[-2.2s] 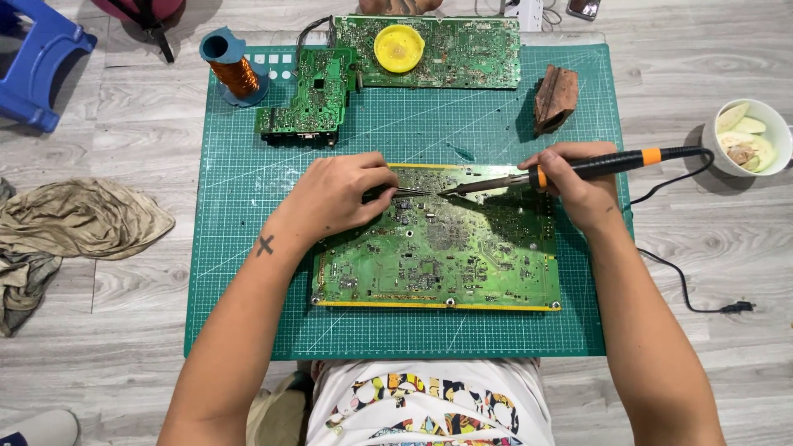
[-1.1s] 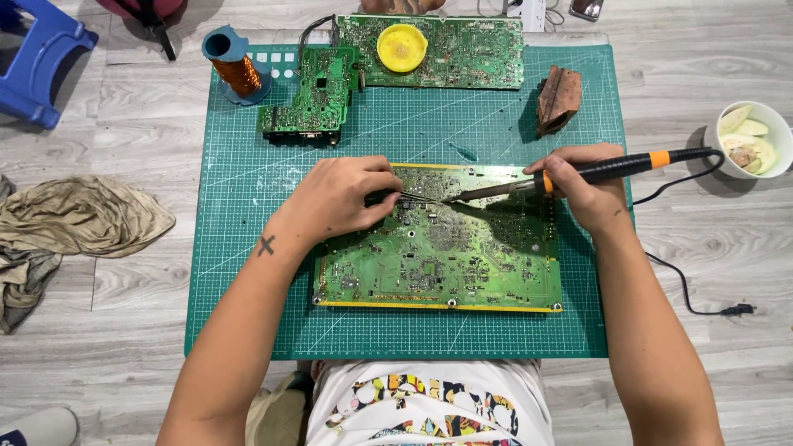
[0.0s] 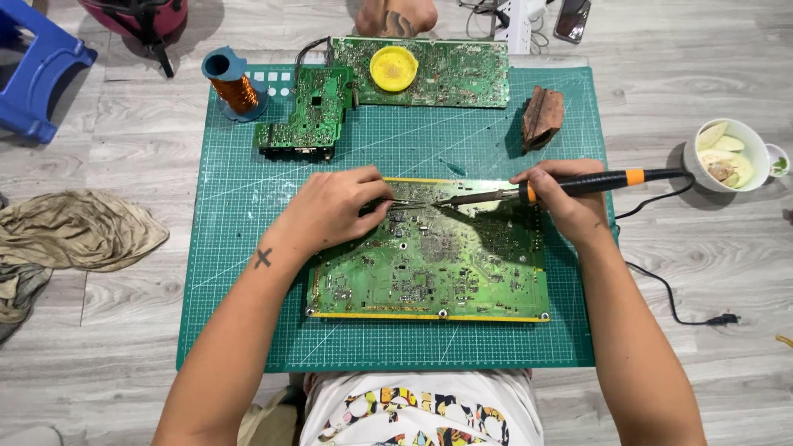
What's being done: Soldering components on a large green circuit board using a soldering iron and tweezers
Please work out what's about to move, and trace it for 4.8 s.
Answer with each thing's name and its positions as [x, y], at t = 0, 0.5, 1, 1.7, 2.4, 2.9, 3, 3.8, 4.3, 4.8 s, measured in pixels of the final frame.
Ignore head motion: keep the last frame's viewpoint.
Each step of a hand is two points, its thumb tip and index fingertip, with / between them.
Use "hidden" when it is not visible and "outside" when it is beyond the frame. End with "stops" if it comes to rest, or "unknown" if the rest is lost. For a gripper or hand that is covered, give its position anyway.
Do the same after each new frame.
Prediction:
left hand: [385, 204]/[381, 201] [385, 199]/[381, 196] [404, 357]/[394, 251] [505, 391]/[548, 364] [381, 204]/[383, 189] [385, 189]/[379, 183] [381, 185]/[379, 178] [376, 196]/[372, 192] stops

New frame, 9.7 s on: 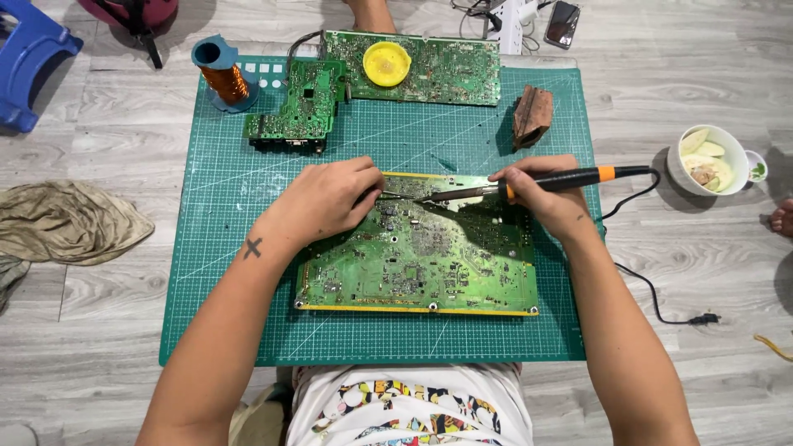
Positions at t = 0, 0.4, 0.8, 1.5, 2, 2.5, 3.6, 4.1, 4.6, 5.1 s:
black and orange soldering iron: [533, 183] [539, 182] [542, 182] [549, 181] [545, 183] [551, 177] [516, 185] [539, 182] [551, 177] [554, 175]
metal tweezers: [379, 195] [382, 193] [381, 192] [384, 194] [384, 193] [388, 187] [379, 177] [379, 177] [394, 187] [397, 184]
left hand: [372, 192]/[373, 186] [372, 189]/[375, 190] [374, 192]/[372, 190] [377, 193]/[375, 188] [377, 190]/[375, 189] [385, 184]/[377, 179] [177, 243]/[191, 233] [292, 190]/[296, 176] [393, 182]/[385, 178] [390, 181]/[390, 181]
right hand: [509, 171]/[499, 177] [514, 167]/[503, 174] [517, 166]/[506, 174] [524, 163]/[513, 171] [520, 165]/[510, 173] [539, 162]/[545, 168] [546, 181]/[541, 168] [530, 178]/[517, 173] [553, 167]/[533, 170] [556, 159]/[537, 169]

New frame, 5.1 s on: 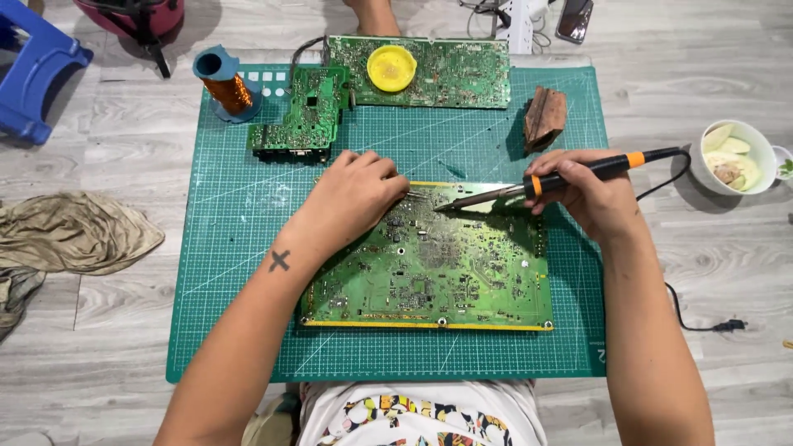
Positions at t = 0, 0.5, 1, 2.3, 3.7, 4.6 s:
black and orange soldering iron: [564, 178] [563, 174] [519, 184] [526, 187] [554, 182] [569, 176]
metal tweezers: [404, 190] [385, 184] [385, 184] [385, 184] [389, 186] [397, 183]
left hand: [397, 187]/[397, 187] [197, 216]/[210, 167] [151, 273]/[161, 263] [125, 281]/[120, 268] [370, 187]/[365, 177] [379, 188]/[381, 183]
right hand: [566, 163]/[546, 172] [562, 160]/[567, 162] [569, 172]/[569, 186] [567, 186]/[571, 167] [549, 171]/[536, 177] [553, 169]/[548, 170]

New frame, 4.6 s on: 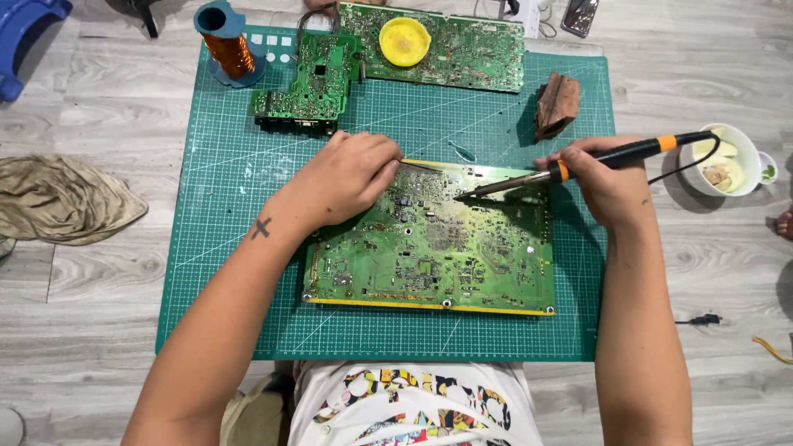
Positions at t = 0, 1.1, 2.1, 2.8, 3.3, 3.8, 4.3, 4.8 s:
black and orange soldering iron: [585, 164] [641, 241] [585, 163] [574, 165] [572, 167] [571, 167] [566, 168] [563, 169]
metal tweezers: [406, 162] [150, 225] [326, 195] [403, 180] [399, 182] stops
left hand: [392, 165]/[394, 161] [176, 238]/[173, 254] [323, 194]/[319, 188] [398, 168]/[401, 154] [402, 171]/[400, 164] [404, 172]/[400, 164] [400, 171]/[399, 163] [397, 169]/[398, 164]
right hand: [569, 155]/[564, 156] [683, 225]/[642, 231] [593, 154]/[554, 160] [538, 182]/[535, 164] [539, 169]/[533, 164] [539, 167]/[531, 165] [531, 168]/[523, 162] [529, 168]/[521, 165]

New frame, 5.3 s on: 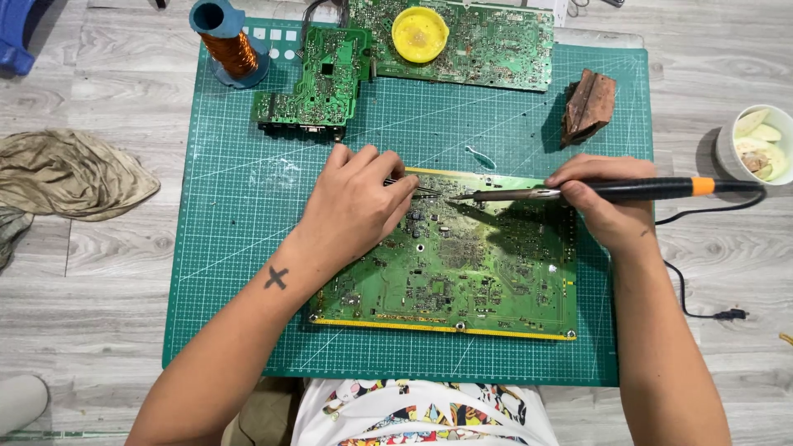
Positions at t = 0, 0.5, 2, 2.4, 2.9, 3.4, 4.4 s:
right hand: [564, 189]/[554, 182] [568, 187]/[557, 181] [548, 207]/[546, 187] [556, 205]/[553, 184] [550, 208]/[548, 189] stops

